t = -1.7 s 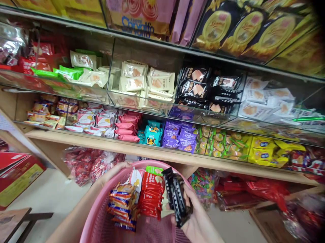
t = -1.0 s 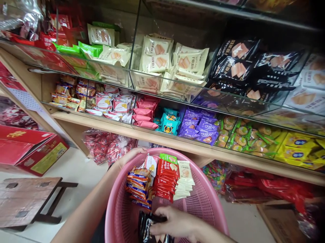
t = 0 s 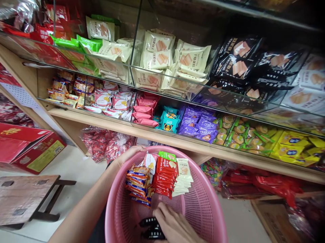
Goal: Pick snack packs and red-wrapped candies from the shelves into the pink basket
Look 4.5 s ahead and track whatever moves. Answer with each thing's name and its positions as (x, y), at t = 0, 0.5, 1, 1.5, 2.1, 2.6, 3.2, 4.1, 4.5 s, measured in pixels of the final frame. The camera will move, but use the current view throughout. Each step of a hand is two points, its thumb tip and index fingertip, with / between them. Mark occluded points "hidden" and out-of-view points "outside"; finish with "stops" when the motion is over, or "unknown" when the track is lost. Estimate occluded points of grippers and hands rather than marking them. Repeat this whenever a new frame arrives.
stack of black wafer packs: (152, 228) (155, 230) (148, 225) (149, 225) (168, 217) (165, 210) (164, 206) (161, 204) (159, 204)
right hand: outside/(155, 221) outside/(158, 221) outside/(149, 211) (163, 242)/(150, 213) (171, 234)/(170, 224) (168, 225)/(162, 202) (169, 219)/(169, 197) (172, 225)/(165, 192) (175, 212)/(158, 189)

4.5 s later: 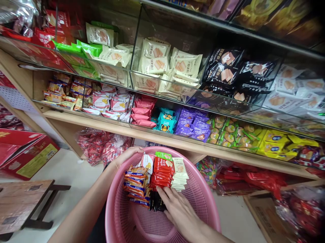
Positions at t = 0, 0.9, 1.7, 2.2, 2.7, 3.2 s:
right hand: (174, 208)/(157, 188) (174, 207)/(153, 185) (170, 214)/(153, 185) (171, 205)/(152, 183) (168, 206)/(155, 182) (179, 211)/(177, 202)

